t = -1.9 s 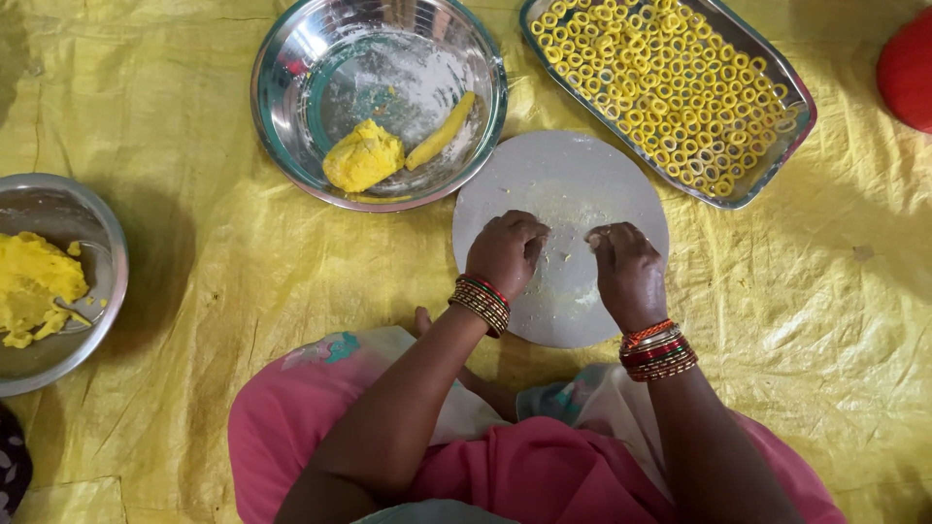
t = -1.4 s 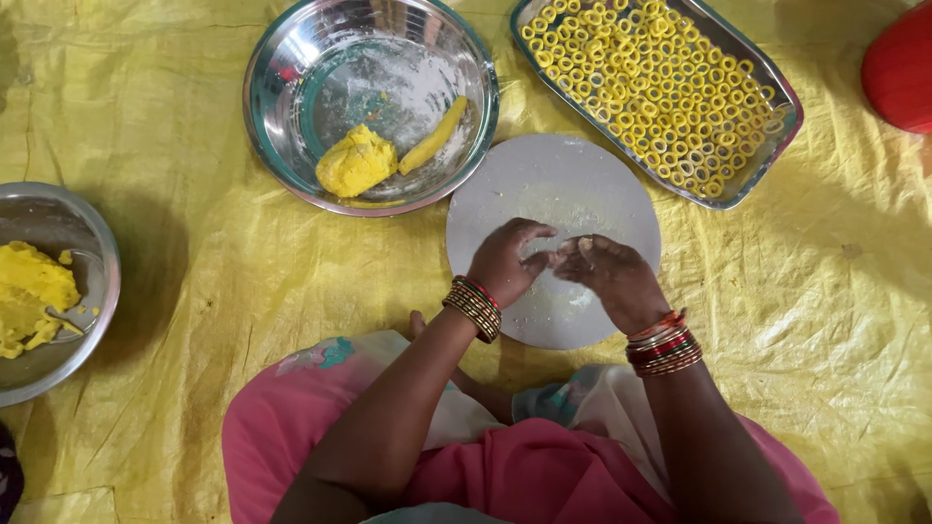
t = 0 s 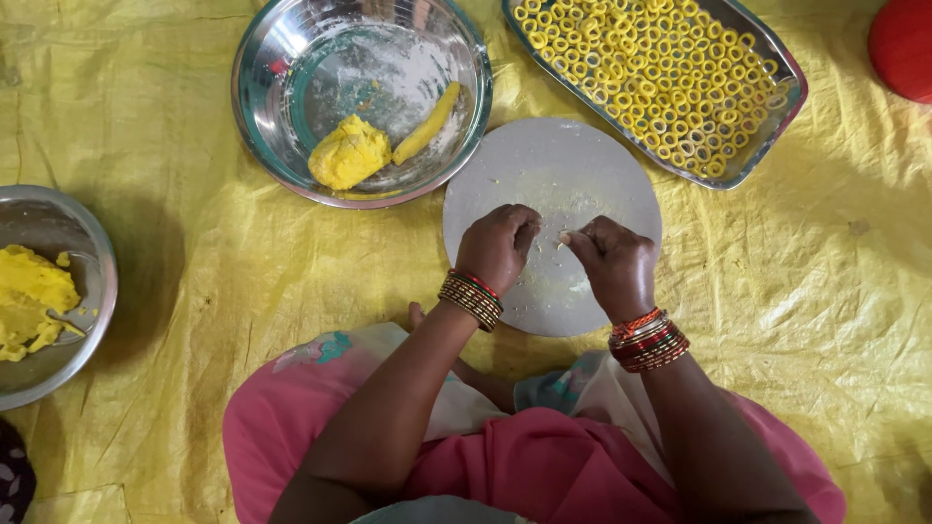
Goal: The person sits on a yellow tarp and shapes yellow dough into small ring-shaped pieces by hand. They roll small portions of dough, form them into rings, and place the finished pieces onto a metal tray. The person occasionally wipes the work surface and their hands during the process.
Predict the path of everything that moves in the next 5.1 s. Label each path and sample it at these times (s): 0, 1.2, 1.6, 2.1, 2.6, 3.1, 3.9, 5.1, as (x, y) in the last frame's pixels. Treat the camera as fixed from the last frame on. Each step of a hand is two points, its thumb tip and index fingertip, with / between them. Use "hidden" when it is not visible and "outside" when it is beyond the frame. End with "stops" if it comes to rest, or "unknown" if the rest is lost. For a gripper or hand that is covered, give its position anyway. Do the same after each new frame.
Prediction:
left hand: (534, 227)/(536, 223) (585, 262)/(569, 256) (556, 239)/(545, 249) (548, 229)/(546, 234) (531, 219)/(529, 210) (533, 224)/(529, 217) (536, 232)/(527, 223) (543, 246)/(541, 235)
right hand: (566, 232)/(581, 247) (658, 217)/(577, 193) (567, 233)/(553, 210) (574, 238)/(560, 214) (562, 227)/(578, 248) (594, 232)/(595, 231) (575, 221)/(592, 245) (554, 247)/(555, 236)

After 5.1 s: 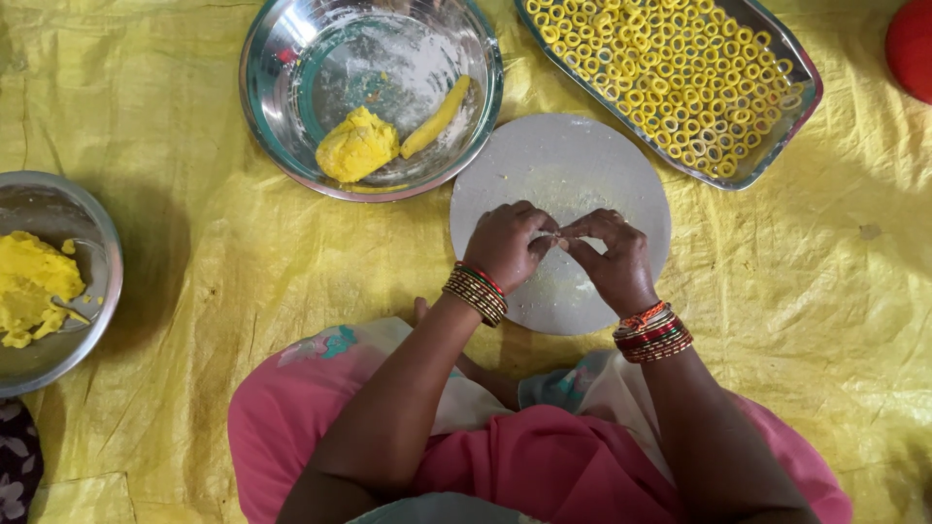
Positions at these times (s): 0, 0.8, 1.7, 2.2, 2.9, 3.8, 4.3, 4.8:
elongated piece of yellow dough: (438, 121) (445, 109) (486, 171) (585, 247) (525, 272) (508, 186) (508, 237) (556, 230)
left hand: (552, 241)/(550, 230) (445, 158)/(428, 132) (463, 176)/(457, 170) (564, 232)/(556, 217) (475, 260)/(461, 205) (478, 288)/(465, 220) (478, 287)/(466, 221) (476, 281)/(464, 218)
right hand: (563, 243)/(564, 232) (586, 221)/(584, 217) (592, 215)/(591, 190) (584, 213)/(557, 210) (507, 294)/(537, 242) (526, 169)/(558, 133) (492, 267)/(492, 233) (543, 230)/(542, 202)

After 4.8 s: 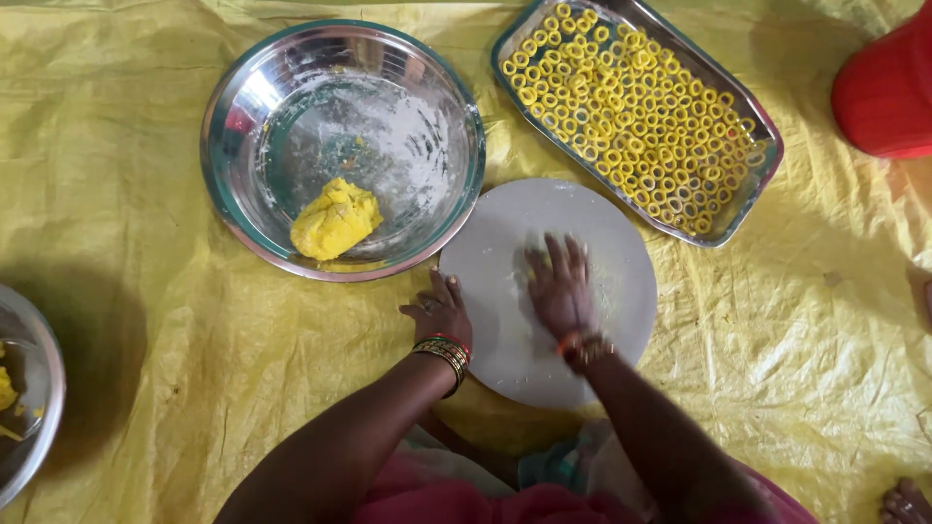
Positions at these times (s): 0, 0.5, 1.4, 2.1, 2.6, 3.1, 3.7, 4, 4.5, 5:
elongated piece of yellow dough: (556, 307) (599, 299) (563, 333) (487, 340) (483, 318) (495, 311) (537, 247) (528, 293) (597, 263) (596, 315)
left hand: (464, 335)/(448, 272) (466, 342)/(448, 271) (464, 342)/(447, 264) (463, 323)/(453, 260) (466, 340)/(451, 267) (457, 325)/(449, 265) (466, 339)/(450, 262) (467, 335)/(449, 257) stops
right hand: (531, 283)/(528, 255) (592, 314)/(590, 300) (577, 365)/(567, 315) (491, 328)/(501, 279) (487, 301)/(505, 260) (491, 307)/(502, 291) (491, 270)/(508, 225) (497, 333)/(501, 297) (596, 283)/(606, 250) (569, 340)/(588, 306)

